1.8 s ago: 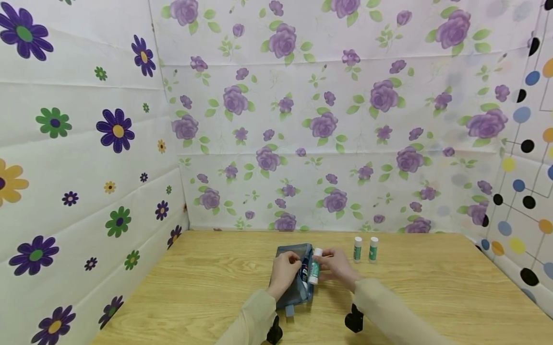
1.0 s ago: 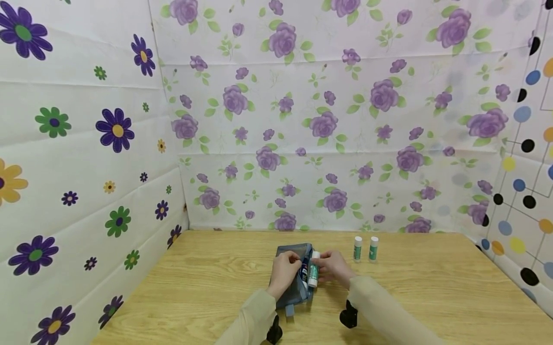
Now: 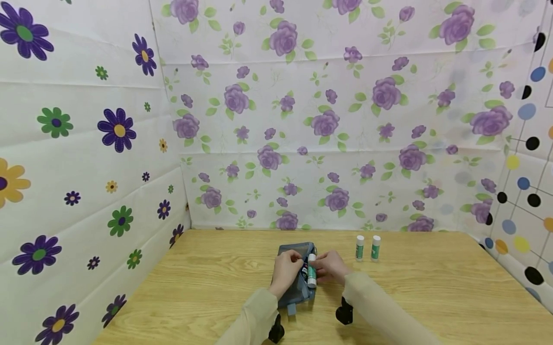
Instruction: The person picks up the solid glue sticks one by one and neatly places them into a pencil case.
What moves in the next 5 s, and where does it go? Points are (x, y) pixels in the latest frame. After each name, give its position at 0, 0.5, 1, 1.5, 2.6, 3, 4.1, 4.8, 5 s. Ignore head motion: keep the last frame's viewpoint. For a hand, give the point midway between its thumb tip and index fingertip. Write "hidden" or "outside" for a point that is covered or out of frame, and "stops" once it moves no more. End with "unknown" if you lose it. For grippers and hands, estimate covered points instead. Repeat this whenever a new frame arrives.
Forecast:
right hand: (308, 260) (309, 263) (307, 264) (307, 265) (323, 259) (330, 259) (355, 255) (370, 248) (372, 246)

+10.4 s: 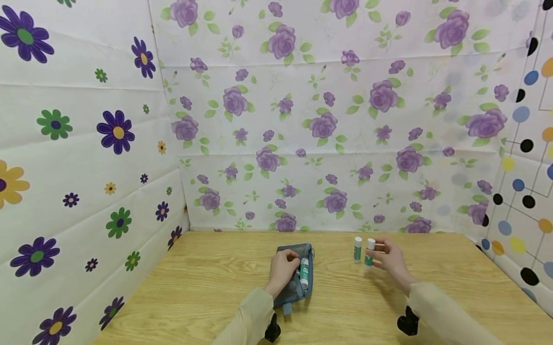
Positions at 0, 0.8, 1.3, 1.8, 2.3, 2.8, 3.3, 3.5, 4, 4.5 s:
green and white glue stick: (370, 252) (355, 252) (346, 252) (335, 254) (326, 257) (319, 263) (315, 267) (315, 268) (312, 270) (310, 272)
right hand: (362, 243) (349, 242) (341, 241) (331, 242) (321, 245) (313, 251) (309, 257) (309, 258) (307, 261) (308, 264)

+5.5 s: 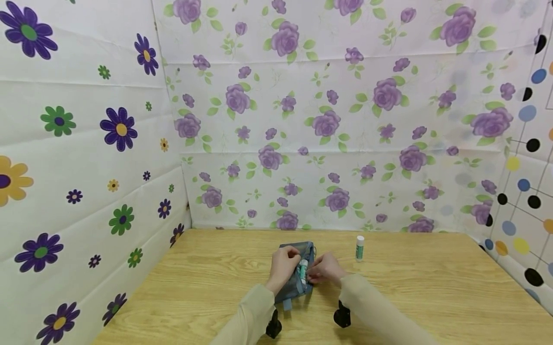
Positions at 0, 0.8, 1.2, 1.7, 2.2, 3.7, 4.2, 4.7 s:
right hand: (305, 269) (312, 263) (321, 258) (332, 253) (340, 252) (364, 236) (360, 235) (358, 237)

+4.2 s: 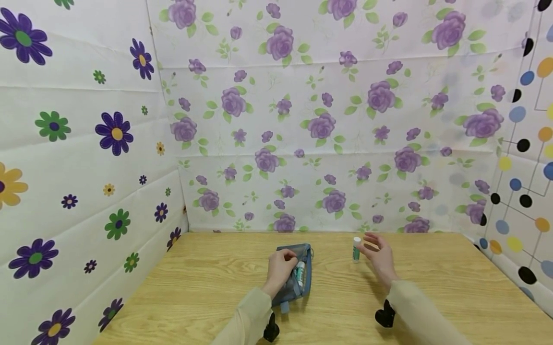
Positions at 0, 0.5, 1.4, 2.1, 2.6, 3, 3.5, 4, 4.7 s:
green and white glue stick: (356, 249) (356, 249) (356, 249) (356, 250) (355, 249) (356, 249) (352, 248) (348, 248) (344, 247)
right hand: (356, 236) (355, 238) (352, 239) (351, 242) (351, 241) (351, 241) (347, 240) (343, 240) (341, 239)

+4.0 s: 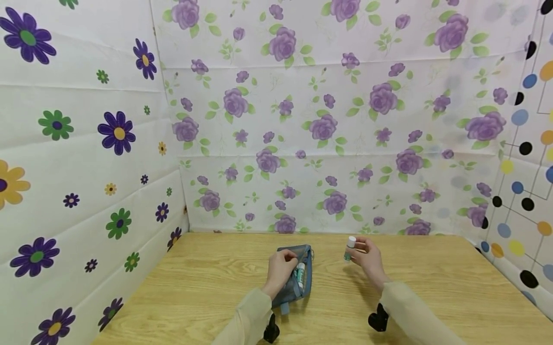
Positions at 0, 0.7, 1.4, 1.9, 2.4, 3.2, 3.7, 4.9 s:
green and white glue stick: (349, 249) (346, 249) (341, 250) (336, 252) (331, 255) (319, 267) (313, 270) (307, 275)
right hand: (344, 241) (342, 240) (337, 241) (334, 242) (328, 245) (316, 257) (310, 260) (302, 267)

